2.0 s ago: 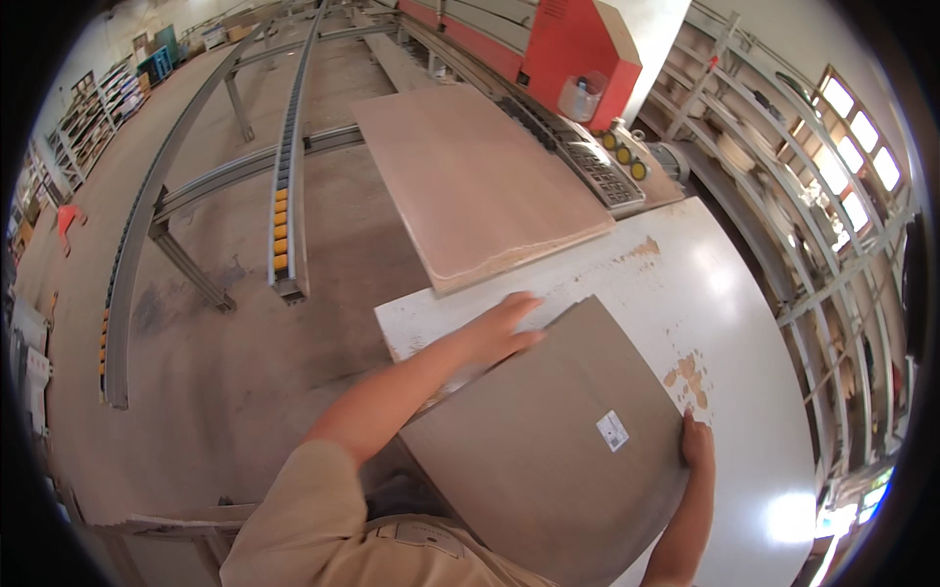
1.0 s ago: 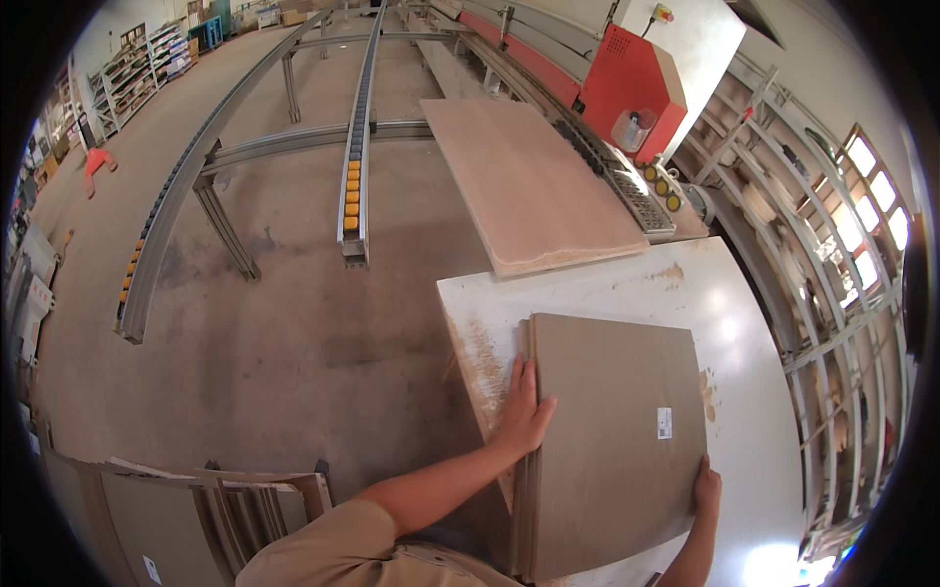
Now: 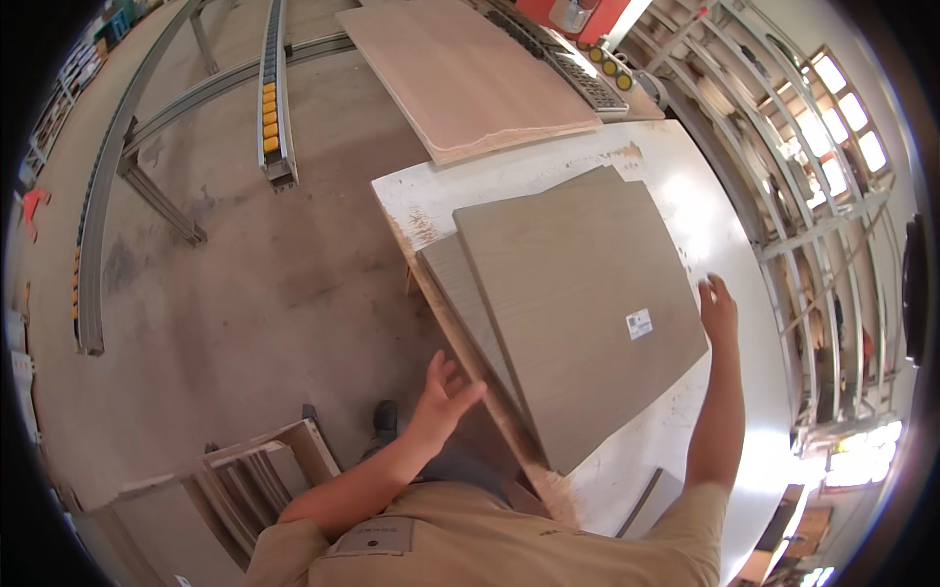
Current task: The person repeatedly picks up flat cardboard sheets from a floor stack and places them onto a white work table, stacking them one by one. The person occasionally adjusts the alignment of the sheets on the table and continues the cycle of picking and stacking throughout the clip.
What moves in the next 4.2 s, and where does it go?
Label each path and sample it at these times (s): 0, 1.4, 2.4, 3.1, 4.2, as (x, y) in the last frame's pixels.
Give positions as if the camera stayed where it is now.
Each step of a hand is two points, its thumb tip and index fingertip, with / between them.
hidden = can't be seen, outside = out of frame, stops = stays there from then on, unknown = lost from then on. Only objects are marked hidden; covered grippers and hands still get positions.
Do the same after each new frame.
small stack of grey-brown labelled boards: (582, 311) (470, 363) outside outside outside
left hand: (470, 373)/(433, 343) (382, 384)/(385, 355) outside outside outside
right hand: (699, 294)/(705, 288) (553, 298)/(537, 293) (148, 469)/(144, 409) (128, 479)/(136, 458) (388, 442)/(377, 413)

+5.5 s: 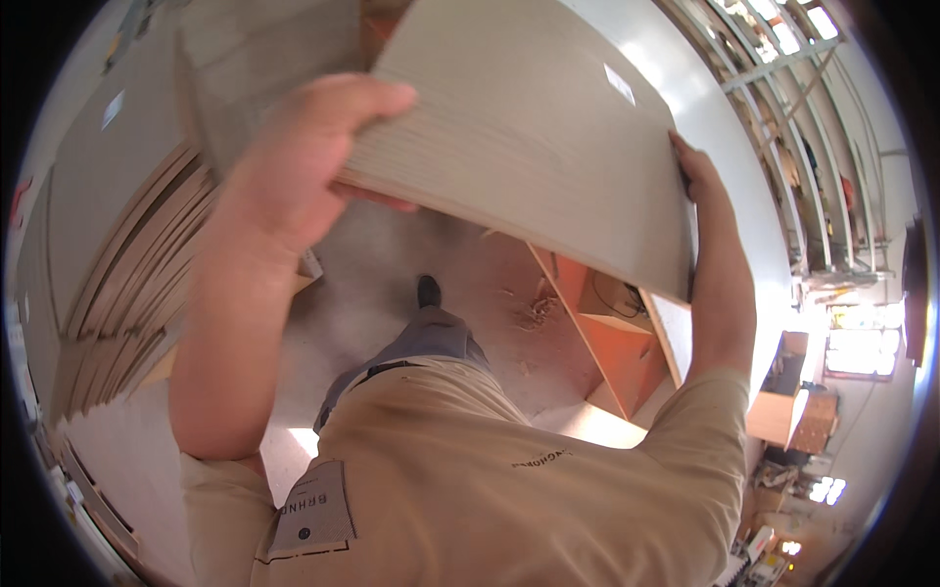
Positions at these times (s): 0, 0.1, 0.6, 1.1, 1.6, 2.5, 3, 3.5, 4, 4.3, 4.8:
single grey-brown labelled board: (529, 132) (436, 120) (80, 377) hidden hidden hidden hidden hidden hidden hidden hidden
left hand: (396, 87)/(421, 105) (174, 168)/(226, 155) unknown
right hand: (668, 128)/(668, 153) (637, 82)/(641, 111) unknown

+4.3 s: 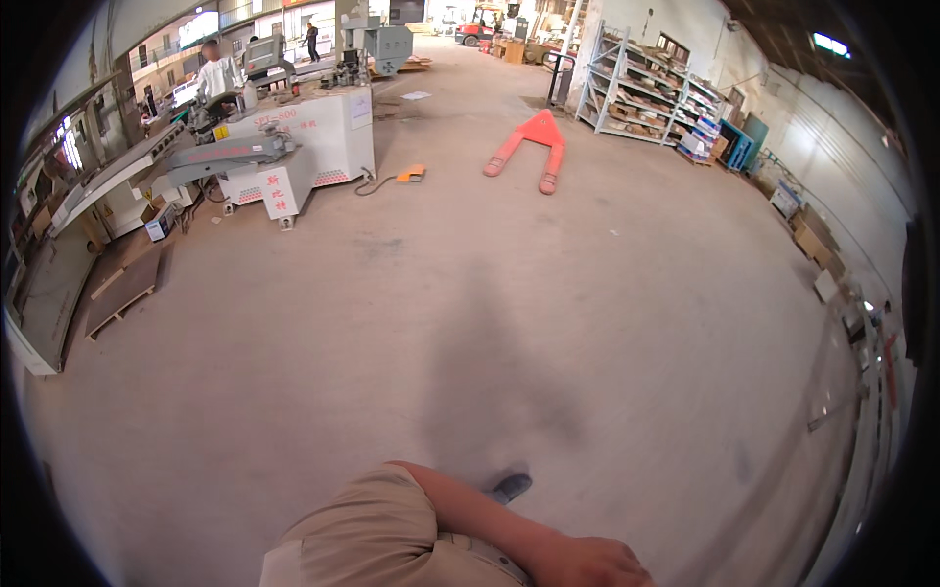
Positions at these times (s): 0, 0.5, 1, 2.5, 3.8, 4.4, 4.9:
single grey-brown labelled board: hidden hidden (799, 368) (808, 276) (836, 297) (849, 287) (853, 285)
left hand: outside (777, 369)/(781, 368) (788, 295)/(788, 293) (782, 272)/(779, 282) (821, 282)/(819, 286) (812, 281)/(811, 283) (808, 296)/(806, 296)
right hand: (662, 520)/(655, 507) (740, 460)/(737, 453) (782, 433)/(781, 426) (827, 266)/(827, 271) (844, 300)/(842, 302) (852, 295)/(852, 296) (856, 290)/(856, 290)

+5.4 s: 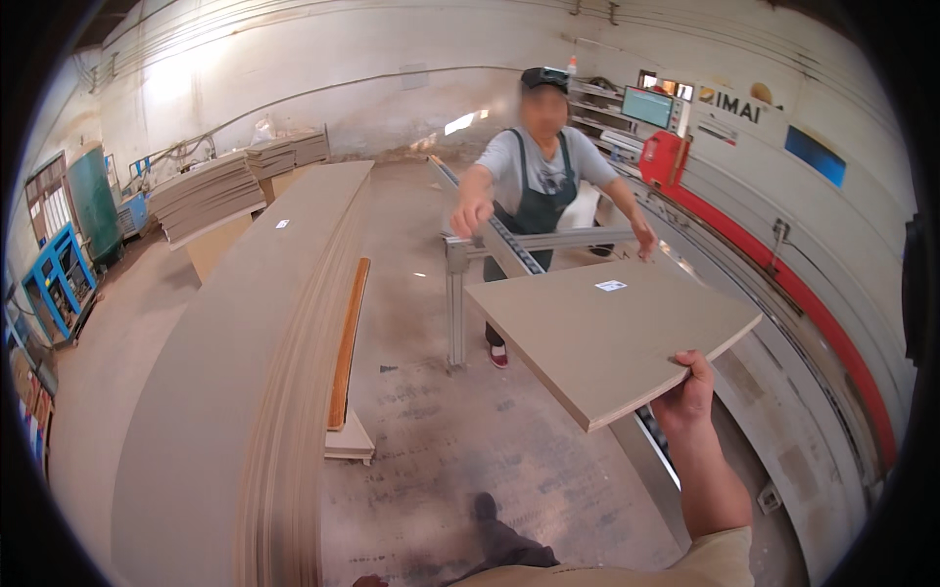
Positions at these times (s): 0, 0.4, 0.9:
single grey-brown labelled board: (609, 330) (559, 254) (562, 153)
left hand: (375, 577)/(379, 579) (368, 526)/(375, 526) (370, 505)/(378, 510)
right hand: (681, 355)/(662, 335) (601, 260)/(590, 254) (612, 179)/(611, 180)

